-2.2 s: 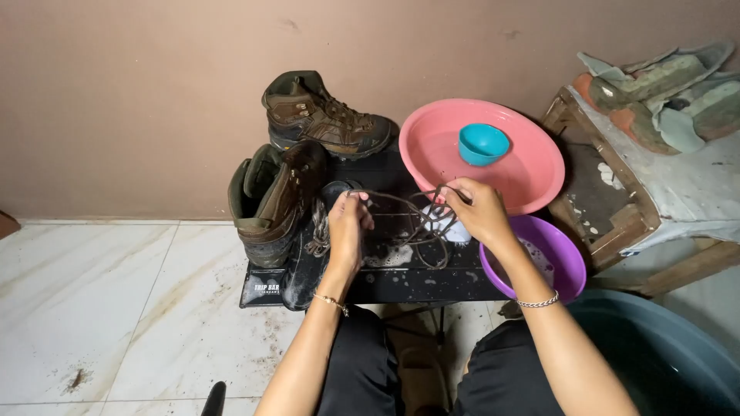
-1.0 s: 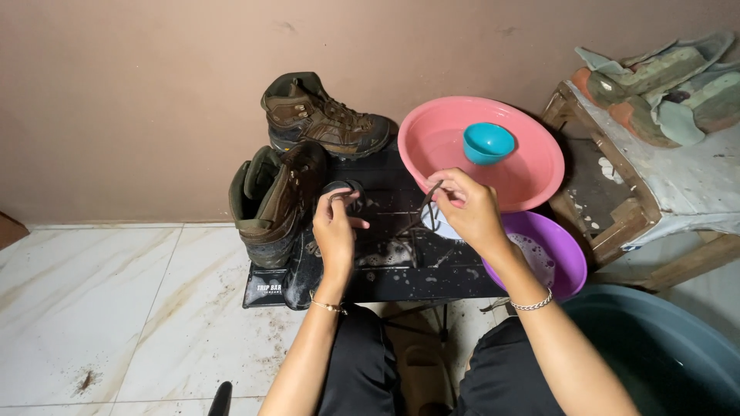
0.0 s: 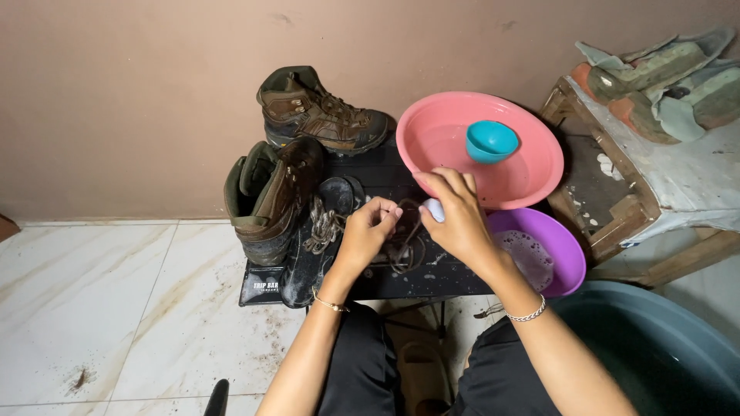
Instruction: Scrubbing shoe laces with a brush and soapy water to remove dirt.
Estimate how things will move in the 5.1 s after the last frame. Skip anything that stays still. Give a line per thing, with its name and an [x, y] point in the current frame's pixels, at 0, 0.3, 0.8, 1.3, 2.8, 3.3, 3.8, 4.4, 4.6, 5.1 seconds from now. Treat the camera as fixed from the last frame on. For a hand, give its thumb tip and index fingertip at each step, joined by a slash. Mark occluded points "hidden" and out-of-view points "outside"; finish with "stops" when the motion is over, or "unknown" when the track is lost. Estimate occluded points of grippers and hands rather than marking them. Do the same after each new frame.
brown shoelace: [405, 237] [401, 246] [404, 238] [404, 246] [443, 189] [411, 207] [412, 226] [458, 192] [476, 186] [422, 235]
left hand: [398, 212]/[398, 214] [398, 218]/[402, 205] [383, 208]/[390, 205] [398, 231]/[379, 206] [375, 208]/[381, 213] [377, 201]/[378, 194] [390, 204]/[393, 212] [391, 217]/[394, 212] [379, 208]/[378, 202] [370, 192]/[381, 200]
right hand: [424, 208]/[419, 178] [403, 225]/[388, 205] [413, 209]/[410, 200] [403, 212]/[402, 205] [565, 136]/[563, 138] [420, 195]/[418, 207] [433, 211]/[444, 187] [506, 153]/[497, 164] [521, 153]/[510, 162] [421, 216]/[420, 202]

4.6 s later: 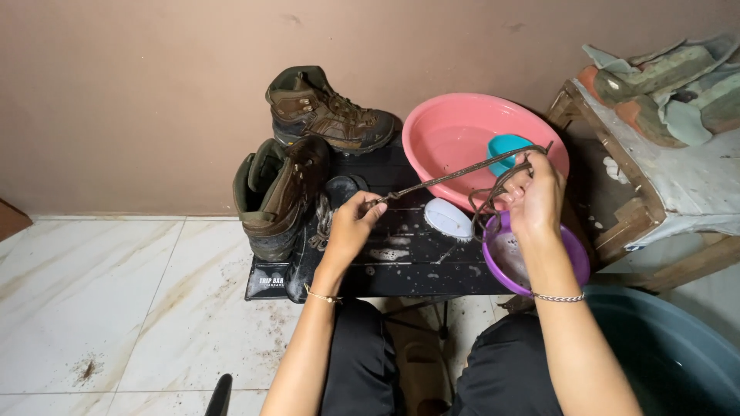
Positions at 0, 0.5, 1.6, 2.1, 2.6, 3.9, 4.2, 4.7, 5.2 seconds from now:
brown shoelace: [480, 185] [426, 233] [424, 226] [415, 244] [412, 241] [400, 217] [394, 230] [401, 224] [411, 220]
left hand: [383, 206]/[382, 200] [375, 190]/[385, 198] [404, 247]/[405, 238] [389, 223]/[396, 220] [386, 203]/[393, 208] [345, 181]/[354, 187] [361, 181]/[370, 186] [360, 186]/[369, 188] [377, 202]/[376, 192]
right hand: [524, 152]/[513, 161] [424, 214]/[424, 200] [419, 227]/[416, 202] [404, 229]/[403, 223] [396, 217]/[402, 212] [490, 147]/[496, 162] [416, 226]/[407, 186] [426, 207]/[424, 198] [443, 166]/[437, 170]

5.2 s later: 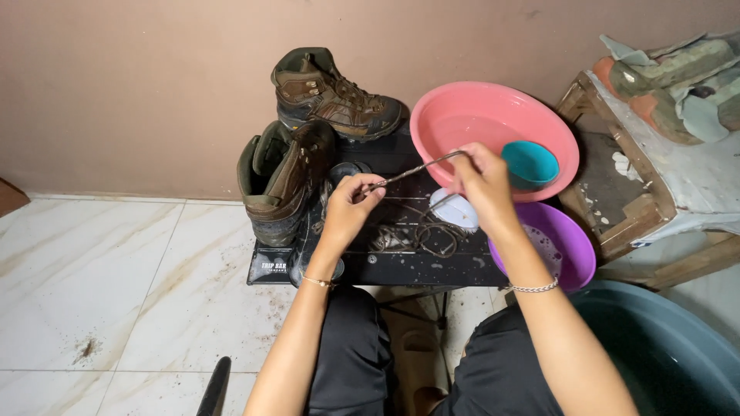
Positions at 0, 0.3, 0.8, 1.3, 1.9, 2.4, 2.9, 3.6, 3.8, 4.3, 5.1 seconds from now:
brown shoelace: [419, 210] [412, 208] [411, 209] [397, 206] [443, 198] [415, 232] [408, 231] [413, 231] [400, 216] [393, 223] [397, 198]
white scrub brush: [453, 210] [453, 210] [453, 210] [453, 210] [453, 210] [453, 210] [449, 207] [522, 221] [404, 252] [403, 203] [375, 208]
left hand: [384, 191]/[383, 181] [344, 170]/[349, 167] [345, 176]/[342, 172] [377, 195]/[384, 180] [351, 179]/[356, 197] [371, 253]/[367, 227] [364, 281]/[358, 250] [369, 259]/[363, 256] [368, 259]/[362, 256] [377, 270]/[372, 271] [371, 274]/[375, 262]
right hand: [454, 156]/[447, 160] [428, 196]/[426, 186] [448, 186]/[459, 181] [370, 258]/[383, 244] [499, 166]/[502, 158] [464, 203]/[463, 209] [434, 218]/[445, 200] [490, 221]/[512, 212] [390, 260]/[406, 251] [400, 222]/[417, 213] [378, 233]/[397, 226]

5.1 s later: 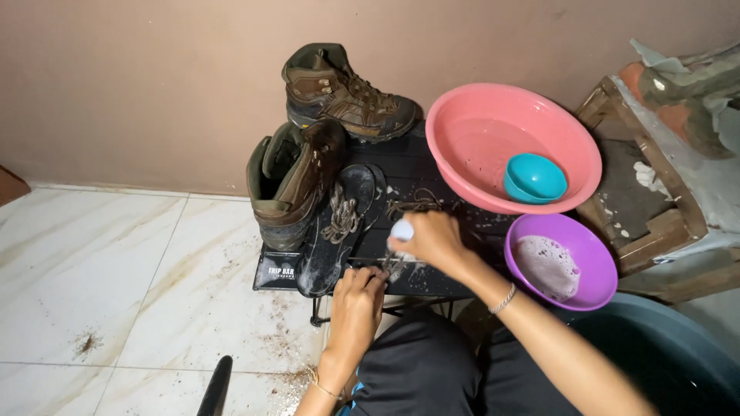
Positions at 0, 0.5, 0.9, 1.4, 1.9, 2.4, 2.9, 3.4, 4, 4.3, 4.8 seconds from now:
brown shoelace: [410, 206] [422, 214] [409, 204] [423, 213] [418, 210] [405, 223] [429, 221] [425, 210] [427, 216] [429, 217] [406, 243]
white scrub brush: [404, 232] [389, 259] [405, 233] [396, 258] [395, 247] [429, 213] [535, 247] [404, 240] [397, 257] [390, 264] [420, 220]
left hand: [382, 285]/[386, 272] [381, 279]/[377, 278] [379, 281]/[380, 280] [379, 277]/[377, 278] [375, 275]/[369, 272] [371, 282]/[372, 278] [383, 270]/[379, 272] [384, 276]/[393, 283] [389, 279]/[392, 285] [384, 278]/[386, 284] [369, 282]/[375, 292]
right hand: [389, 241]/[409, 234] [374, 267]/[402, 264] [392, 241]/[407, 233] [377, 267]/[403, 265] [383, 259]/[396, 252] [418, 221]/[434, 209] [515, 248]/[534, 238] [391, 249]/[408, 235] [384, 267]/[397, 253] [376, 274]/[387, 262] [405, 226]/[423, 216]

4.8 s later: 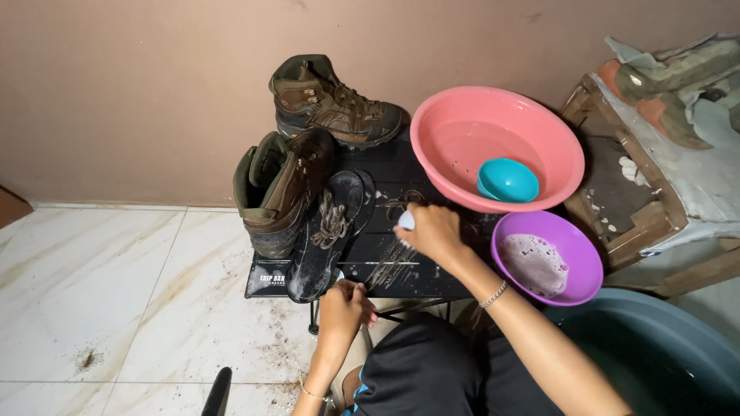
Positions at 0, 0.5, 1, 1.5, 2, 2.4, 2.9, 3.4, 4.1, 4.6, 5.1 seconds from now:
brown shoelace: [395, 245] [413, 209] [409, 224] [420, 220] [390, 250] [423, 217] [396, 244] [425, 213] [425, 209] [425, 224] [428, 218]
white scrub brush: [407, 222] [388, 243] [460, 208] [516, 213] [397, 226] [388, 254] [421, 211] [388, 252] [391, 245] [487, 212] [504, 215]
left hand: [360, 285]/[366, 295] [361, 284]/[365, 295] [387, 274]/[350, 245] [409, 257]/[398, 248] [386, 271]/[383, 270] [369, 276]/[367, 279] [369, 282]/[366, 283] [372, 279]/[368, 280] [362, 283]/[364, 286] [362, 240]/[365, 231] [408, 247]/[393, 222]
right hand: [395, 228]/[413, 218] [372, 253]/[392, 245] [441, 214]/[462, 208] [496, 214]/[520, 218] [388, 236]/[400, 222] [374, 266]/[395, 257] [412, 221]/[424, 207] [378, 267]/[385, 248] [375, 257]/[393, 244] [464, 220]/[486, 218] [479, 221]/[504, 224]

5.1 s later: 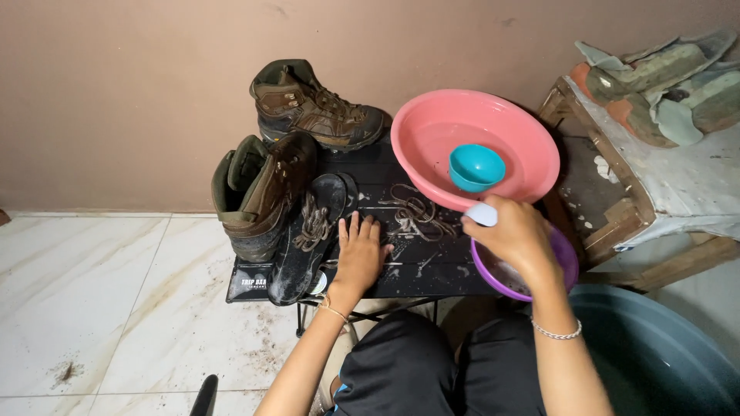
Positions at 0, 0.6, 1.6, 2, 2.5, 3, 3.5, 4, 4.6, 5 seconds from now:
brown shoelace: [410, 218] [405, 205] [400, 199] [379, 249] [401, 227] [378, 258] [408, 217] [373, 250] [363, 252] [361, 252]
white scrub brush: [482, 214] [377, 234] [381, 232] [401, 214] [503, 243] [383, 218] [361, 247] [394, 206] [376, 225] [375, 225]
left hand: [392, 247]/[377, 223] [360, 267]/[358, 266] [360, 280]/[354, 279] [356, 280]/[347, 280] [365, 232]/[362, 224] [352, 250]/[359, 260] [348, 264]/[348, 265] [342, 269]/[345, 277] [327, 259]/[336, 266] [332, 268]/[340, 276]
right hand: [458, 220]/[483, 223] [363, 244]/[381, 236] [371, 238]/[383, 227] [395, 224]/[408, 211] [489, 247]/[503, 240] [371, 226]/[388, 218] [350, 257]/[363, 245] [385, 216]/[399, 206] [367, 231]/[382, 221] [365, 234]/[380, 224]

